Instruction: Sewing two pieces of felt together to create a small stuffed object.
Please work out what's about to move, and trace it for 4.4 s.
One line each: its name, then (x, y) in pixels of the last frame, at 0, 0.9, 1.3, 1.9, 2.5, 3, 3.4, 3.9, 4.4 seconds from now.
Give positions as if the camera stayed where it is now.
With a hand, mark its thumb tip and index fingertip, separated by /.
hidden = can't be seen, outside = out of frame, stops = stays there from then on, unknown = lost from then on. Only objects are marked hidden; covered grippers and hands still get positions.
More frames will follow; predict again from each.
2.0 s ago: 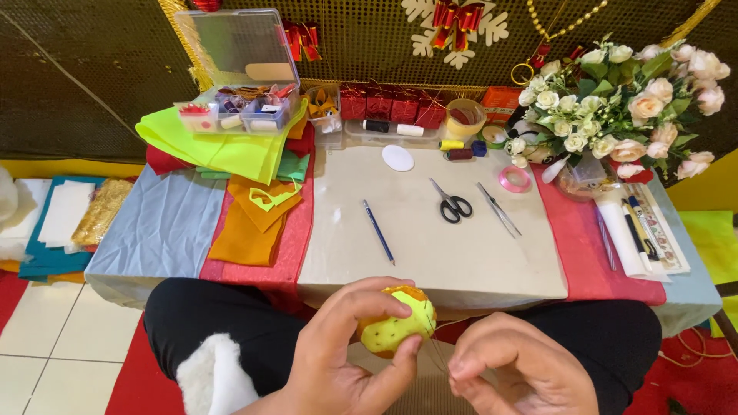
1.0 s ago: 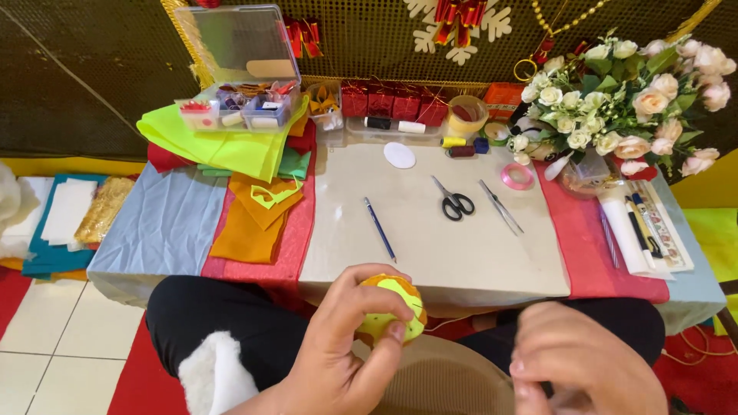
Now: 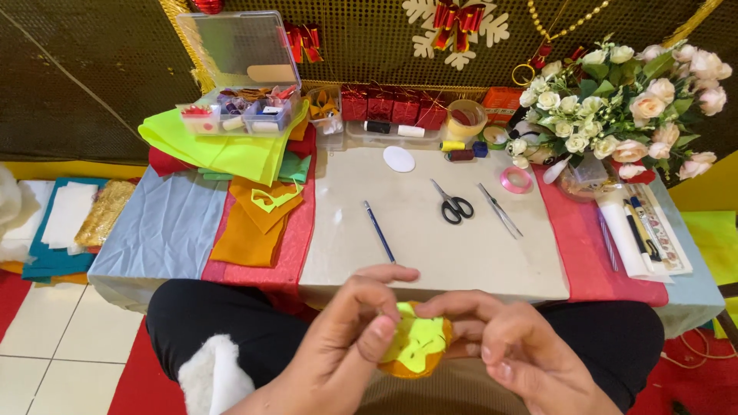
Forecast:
orange and neon yellow felt plush: (413, 341) (418, 354) (416, 366) (425, 379) (426, 386) (430, 391) (436, 394) stops
sewing needle with dark thread: (570, 345) (525, 339) (485, 361) hidden hidden hidden hidden hidden hidden
left hand: (392, 329)/(396, 326) (425, 390)/(389, 347) (417, 398)/(413, 353) (397, 414)/(410, 409) outside (383, 414)/outside outside outside outside
right hand: (499, 359)/(494, 359) (549, 341)/(540, 333) (501, 364)/(493, 355) (510, 411)/(495, 397) outside outside outside/(493, 409) (493, 411)/(487, 406) outside/(495, 406)

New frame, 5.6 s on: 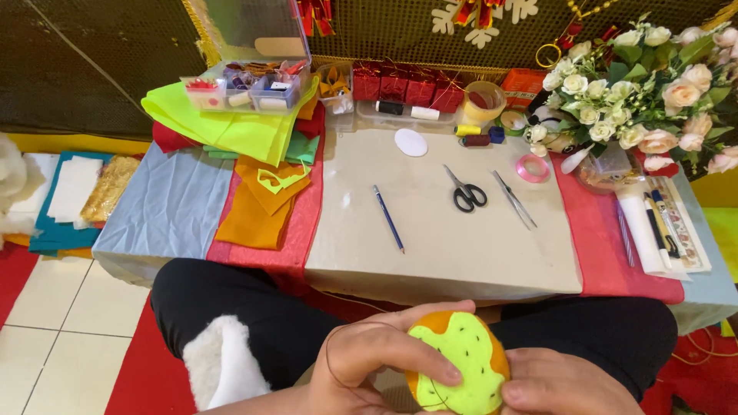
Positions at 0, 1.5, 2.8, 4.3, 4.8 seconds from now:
orange and neon yellow felt plush: (457, 363) (448, 370) (436, 364) (444, 355) (444, 359)
sewing needle with dark thread: hidden hidden (465, 409) (470, 388) (469, 390)
left hand: outside/(447, 374) outside/(433, 397) (446, 408)/(438, 391) (448, 402)/(441, 362) (445, 393)/(441, 370)
right hand: (509, 392)/(485, 363) outside/(503, 409) outside/(491, 399) (474, 381)/(489, 383) (479, 382)/(490, 378)

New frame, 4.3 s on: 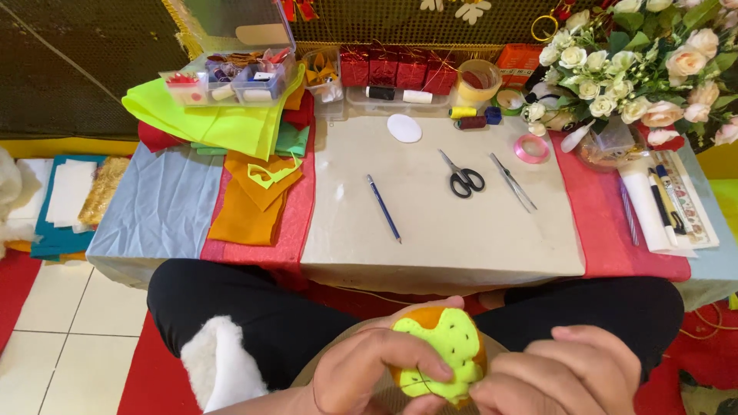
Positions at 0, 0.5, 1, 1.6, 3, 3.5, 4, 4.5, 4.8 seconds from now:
left hand: (443, 401)/(435, 361) (439, 394)/(435, 370) (441, 403)/(432, 372) (444, 398)/(436, 371) (446, 398)/(434, 376) (446, 408)/(427, 372) (428, 405)/(407, 382) (442, 411)/(419, 354) outside/(426, 358)
right hand: (471, 378)/(487, 379) (476, 379)/(488, 374) (462, 376)/(483, 374) (459, 372)/(477, 371) (456, 382)/(476, 380) (454, 383)/(478, 377) (465, 378)/(479, 375) (477, 382)/(482, 372) (479, 387)/(477, 377)

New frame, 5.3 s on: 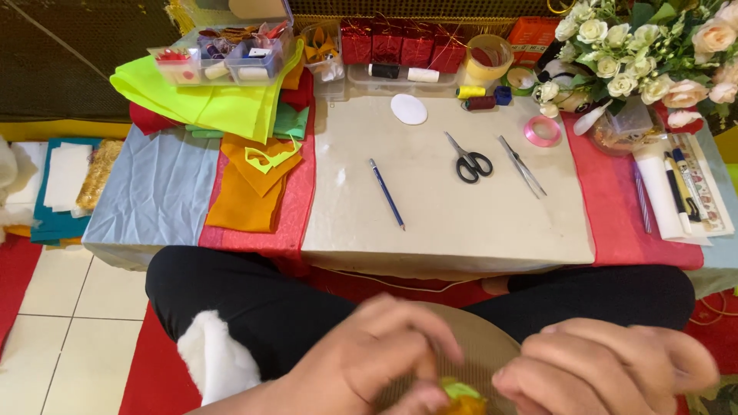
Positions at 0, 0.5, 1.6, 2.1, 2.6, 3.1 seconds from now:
orange and neon yellow felt plush: (458, 399) hidden outside outside hidden hidden
left hand: (439, 402)/(417, 388) (401, 404)/(390, 411) outside outside/(387, 406) outside outside
right hand: (504, 364)/(513, 368) outside outside outside outside outside/(500, 413)

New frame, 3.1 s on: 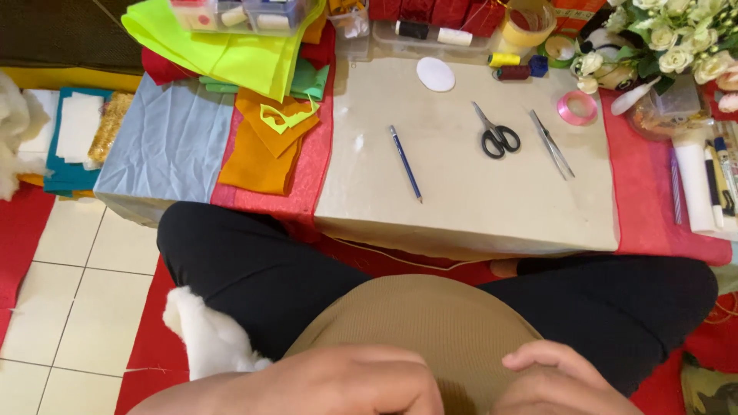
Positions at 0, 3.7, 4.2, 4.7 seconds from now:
left hand: outside (417, 402)/(432, 387) (403, 397)/(429, 387) (433, 402)/(453, 388)

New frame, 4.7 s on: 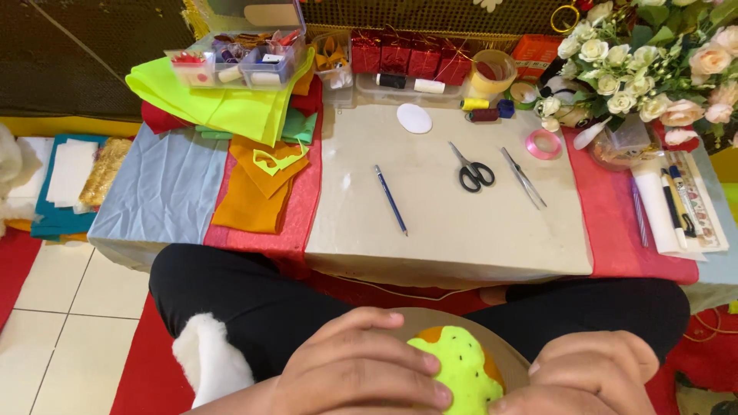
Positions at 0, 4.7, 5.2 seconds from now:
orange and neon yellow felt plush: (457, 371) (451, 386) (451, 384)
left hand: (412, 414)/(429, 399) outside/(425, 411) outside/(432, 404)

